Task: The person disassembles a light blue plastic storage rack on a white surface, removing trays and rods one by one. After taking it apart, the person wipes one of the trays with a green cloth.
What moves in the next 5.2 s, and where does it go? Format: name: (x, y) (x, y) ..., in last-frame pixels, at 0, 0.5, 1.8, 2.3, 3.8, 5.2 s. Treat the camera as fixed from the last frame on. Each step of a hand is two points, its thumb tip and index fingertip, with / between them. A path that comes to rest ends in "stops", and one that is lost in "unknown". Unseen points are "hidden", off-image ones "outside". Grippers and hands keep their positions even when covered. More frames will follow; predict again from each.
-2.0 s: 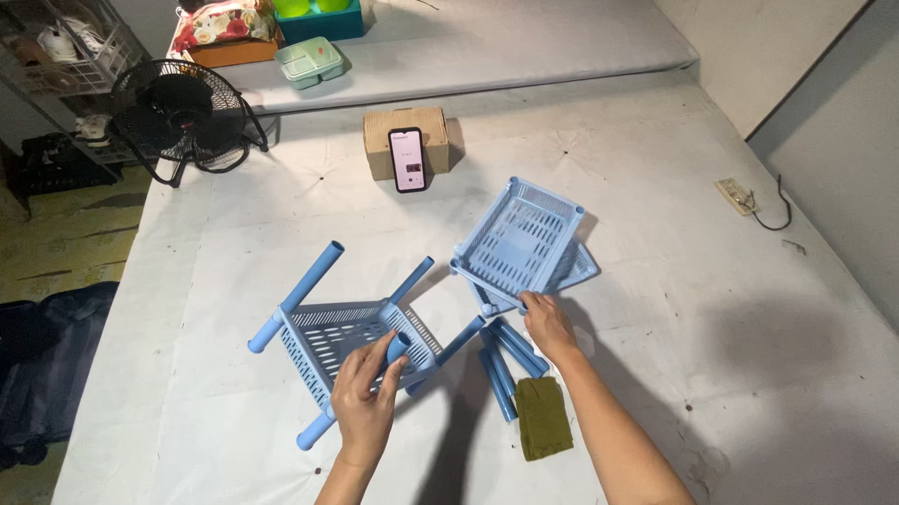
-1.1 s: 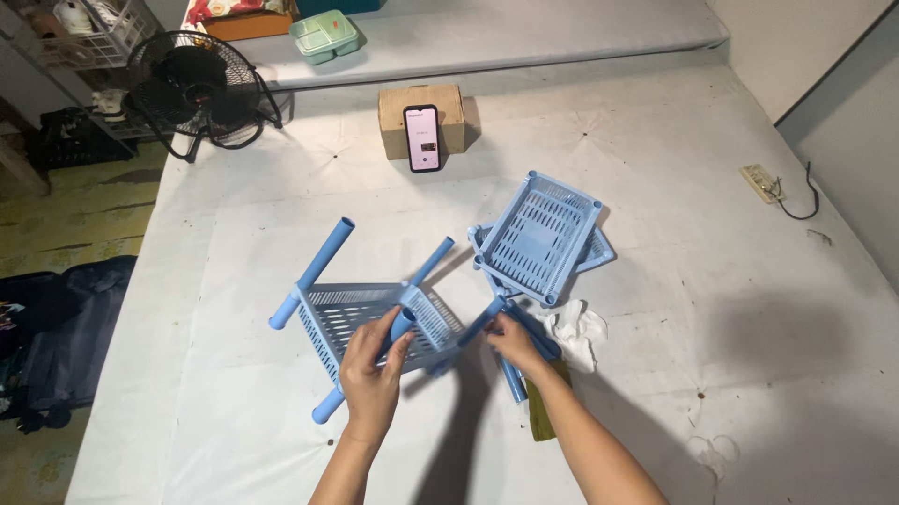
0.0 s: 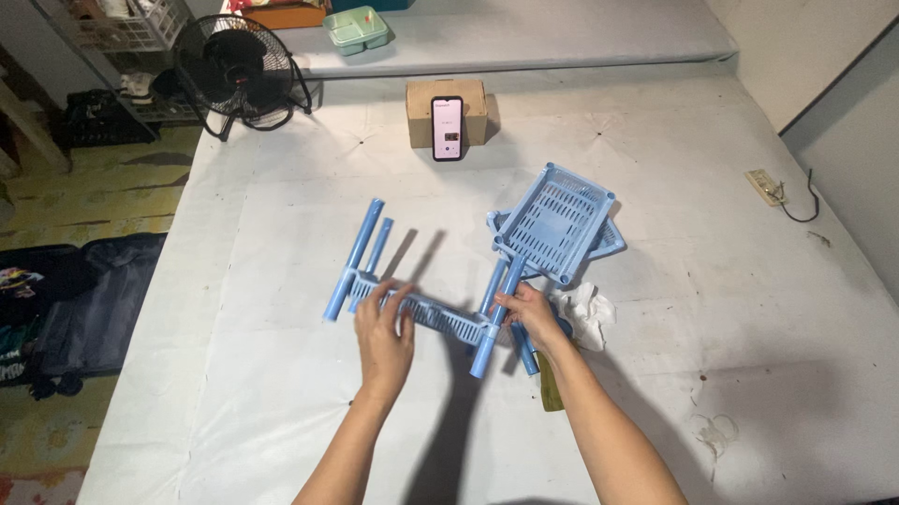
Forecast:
light blue slotted tray with short legs: (420, 310) (411, 299) (418, 285) (419, 286) (404, 286) (411, 291)
blue plastic rod: (508, 288) (499, 300) (481, 336) (484, 335) (533, 308) (538, 302)
blue plastic rod: (365, 233) (393, 221) (442, 211) (444, 211) (426, 208) (439, 214)
blue plastic rod: (379, 245) (405, 256) (443, 247) (446, 249) (430, 250) (447, 241)
blue plastic rod: (493, 285) hidden hidden hidden (471, 350) (475, 349)
left hand: (408, 311)/(409, 288) (459, 346)/(452, 334) (440, 354)/(447, 336) (441, 358)/(448, 340) (422, 349)/(428, 330) (418, 299)/(392, 286)
right hand: (499, 296)/(497, 297) (488, 304)/(488, 310) (462, 350)/(455, 333) (464, 352)/(459, 335) (521, 312)/(518, 286) (528, 314)/(531, 299)

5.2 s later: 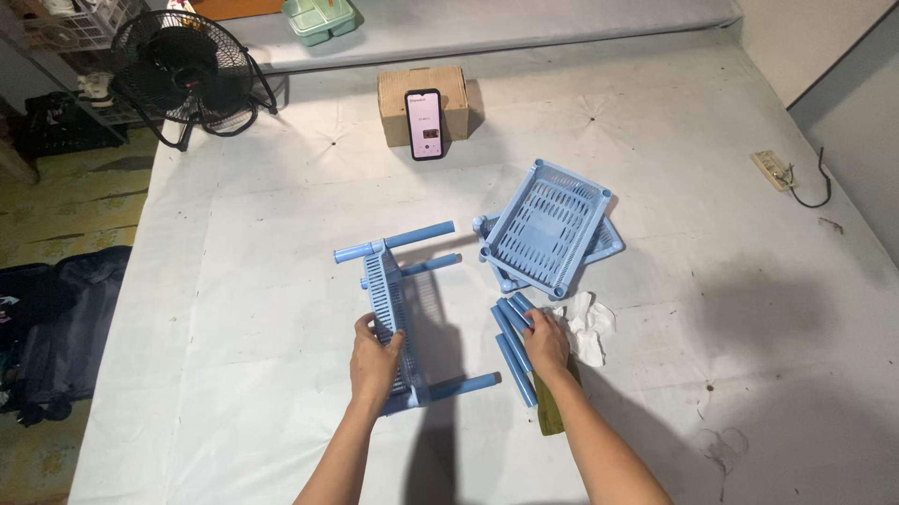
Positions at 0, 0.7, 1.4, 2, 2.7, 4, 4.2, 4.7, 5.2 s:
light blue slotted tray with short legs: (392, 323) (389, 314) (397, 334) (394, 358) (391, 372) (392, 337) (392, 340) (392, 345) (414, 384)
blue plastic rod: (419, 234) (445, 242) (452, 290) (458, 321) (457, 337) (537, 319) (535, 315) hidden hidden
blue plastic rod: (430, 264) (443, 230) (451, 241) (447, 259) (431, 266) (430, 258) (423, 257) (432, 264) (444, 302)
blue plastic rod: (465, 384) (445, 369) (446, 368) (443, 384) (440, 389) (438, 307) (436, 303) (431, 307) (428, 282)
left hand: (399, 332)/(371, 318) (401, 353)/(391, 349) (413, 386)/(398, 371) (398, 341)/(391, 312) (400, 357)/(397, 334) (389, 357)/(394, 351) (374, 325)/(382, 311) (370, 301)/(368, 269) (395, 327)/(393, 307)
right hand: (525, 332)/(527, 316) (491, 286)/(498, 256) (466, 301)/(458, 279) (467, 335)/(460, 311) (447, 349)/(423, 327) (533, 326)/(531, 312) (534, 327)/(531, 314) (509, 300)/(501, 289) (445, 324)/(431, 300)

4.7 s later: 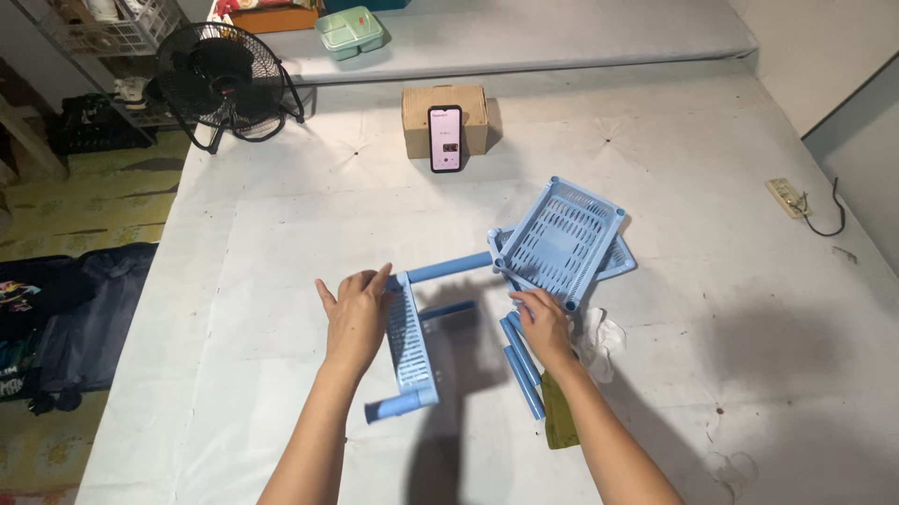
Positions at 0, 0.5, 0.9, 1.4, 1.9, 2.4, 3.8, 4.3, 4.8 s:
light blue slotted tray with short legs: (407, 344) (429, 381) (421, 360) (419, 362) (409, 355) (416, 340) (415, 331) (422, 355) (430, 379)
blue plastic rod: (449, 267) (462, 303) (467, 337) (471, 350) (489, 346) (530, 322) (544, 335) hidden hidden
blue plastic rod: (447, 309) (446, 283) (446, 258) (447, 262) (444, 260) (456, 258) (453, 249) (475, 281) (493, 309)
left hand: (388, 299)/(388, 269) (413, 325)/(412, 305) (421, 358)/(424, 334) (430, 365)/(425, 342) (423, 373)/(418, 350) (428, 411)/(431, 394) (427, 352)/(407, 330) (433, 400)/(417, 353) (443, 376)/(427, 335)
right hand: (521, 306)/(514, 296) (462, 323)/(450, 299) (458, 352)/(449, 326) (455, 362)/(440, 340) (477, 359)/(461, 330) (535, 333)/(528, 308) (529, 352)/(531, 343) (517, 316)/(518, 307) (480, 315)/(476, 296)

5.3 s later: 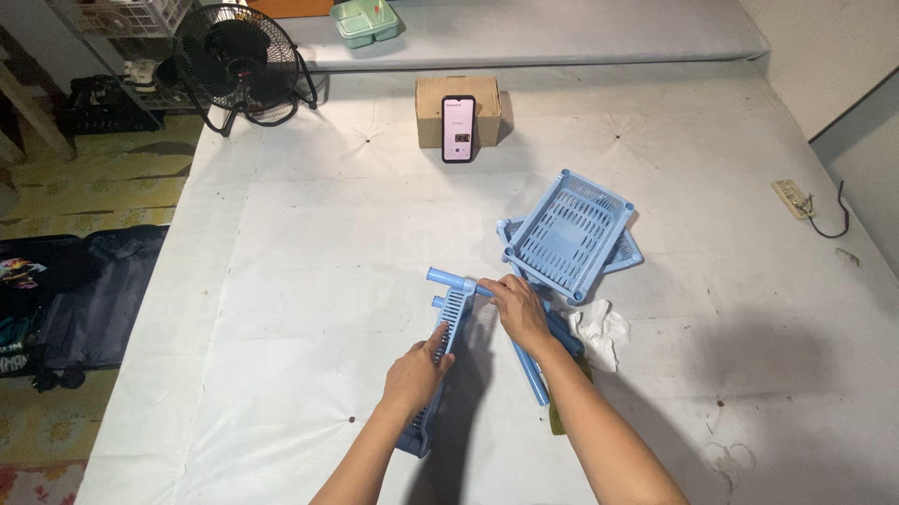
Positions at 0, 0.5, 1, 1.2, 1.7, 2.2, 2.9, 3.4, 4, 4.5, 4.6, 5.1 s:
light blue slotted tray with short legs: (438, 359) (440, 360) (440, 361) (440, 362) (436, 338) (453, 280) (449, 285) (448, 285) (448, 284) (442, 280) stops
blue plastic rod: (503, 295) (505, 298) (506, 298) (509, 300) (514, 292) (498, 301) (500, 316) stops
left hand: (452, 357)/(443, 323) (450, 359)/(444, 325) (450, 360)/(443, 325) (450, 363)/(446, 327) (430, 316)/(422, 289) (453, 319)/(448, 283) (456, 328)/(459, 308) stops
right hand: (494, 300)/(480, 283) (490, 298)/(480, 279) (490, 303)/(485, 287) (493, 303)/(483, 286) (497, 296)/(496, 278) (483, 311)/(475, 291) (485, 328)/(472, 308) (479, 331)/(468, 304) (484, 332)/(469, 310) (485, 325)/(473, 305) (486, 319)/(470, 300) (485, 326)/(460, 303)

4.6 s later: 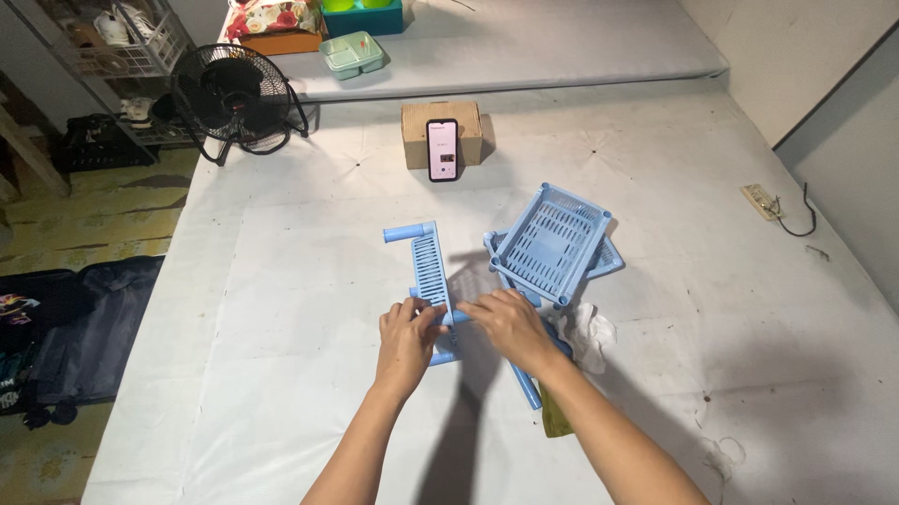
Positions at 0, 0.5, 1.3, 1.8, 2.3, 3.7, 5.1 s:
light blue slotted tray with short legs: (430, 285) (433, 288) (429, 288) (431, 279) (431, 279) (422, 330) (396, 353)
blue plastic rod: (487, 314) (488, 319) (532, 320) (547, 329) stops
blue plastic rod: (524, 379) (524, 379) (524, 379) (504, 359) (506, 354) (512, 374) (512, 374)
left hand: (445, 329)/(446, 309) (444, 332)/(446, 314) (442, 330)/(441, 309) (435, 331)/(439, 305) (436, 331)/(439, 309) (360, 355)/(334, 342) (437, 338)/(448, 311)
right hand: (478, 321)/(462, 304) (477, 328)/(452, 307) (536, 332)/(522, 296) (502, 360)/(500, 343) (501, 362)/(503, 340) (493, 325)/(500, 311) (475, 331)/(466, 319)

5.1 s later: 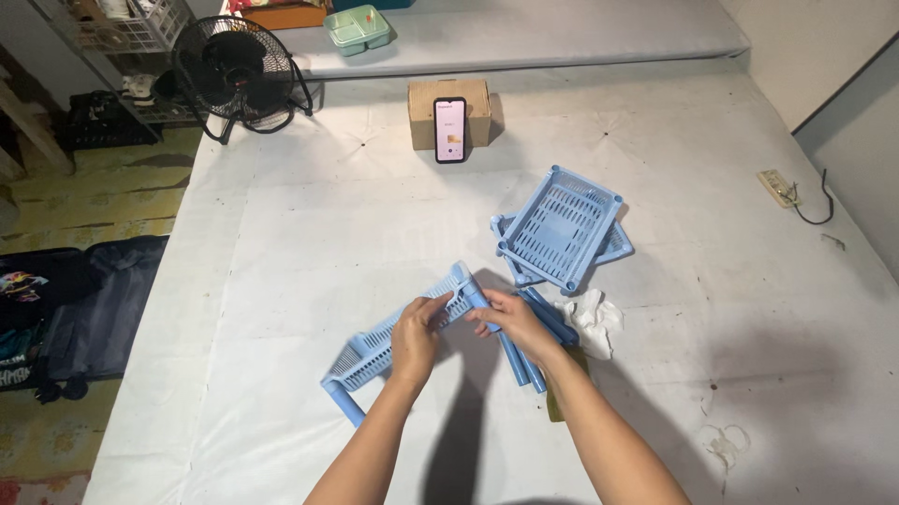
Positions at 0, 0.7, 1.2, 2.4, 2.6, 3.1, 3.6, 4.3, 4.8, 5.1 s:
light blue slotted tray with short legs: (398, 334) (400, 345) (395, 349) (391, 344) (388, 326) (397, 327) (395, 340) (429, 316) (448, 299) (448, 304)
left hand: (438, 319)/(450, 292) (448, 315)/(451, 290) (449, 314)/(448, 299) (441, 313)/(453, 291) (439, 318)/(452, 295) (438, 320)/(455, 294) (446, 314)/(454, 295) (423, 304)/(424, 281) (375, 330)/(401, 310) (404, 334)/(405, 323)
right hand: (477, 313)/(468, 301) (474, 310)/(488, 277) (471, 308)/(485, 320) (486, 314)/(491, 306) (471, 316)/(476, 329) (476, 328)/(468, 337) (487, 308)/(492, 311) (500, 295)/(498, 285) (530, 286)/(526, 286) (522, 288)/(517, 288)

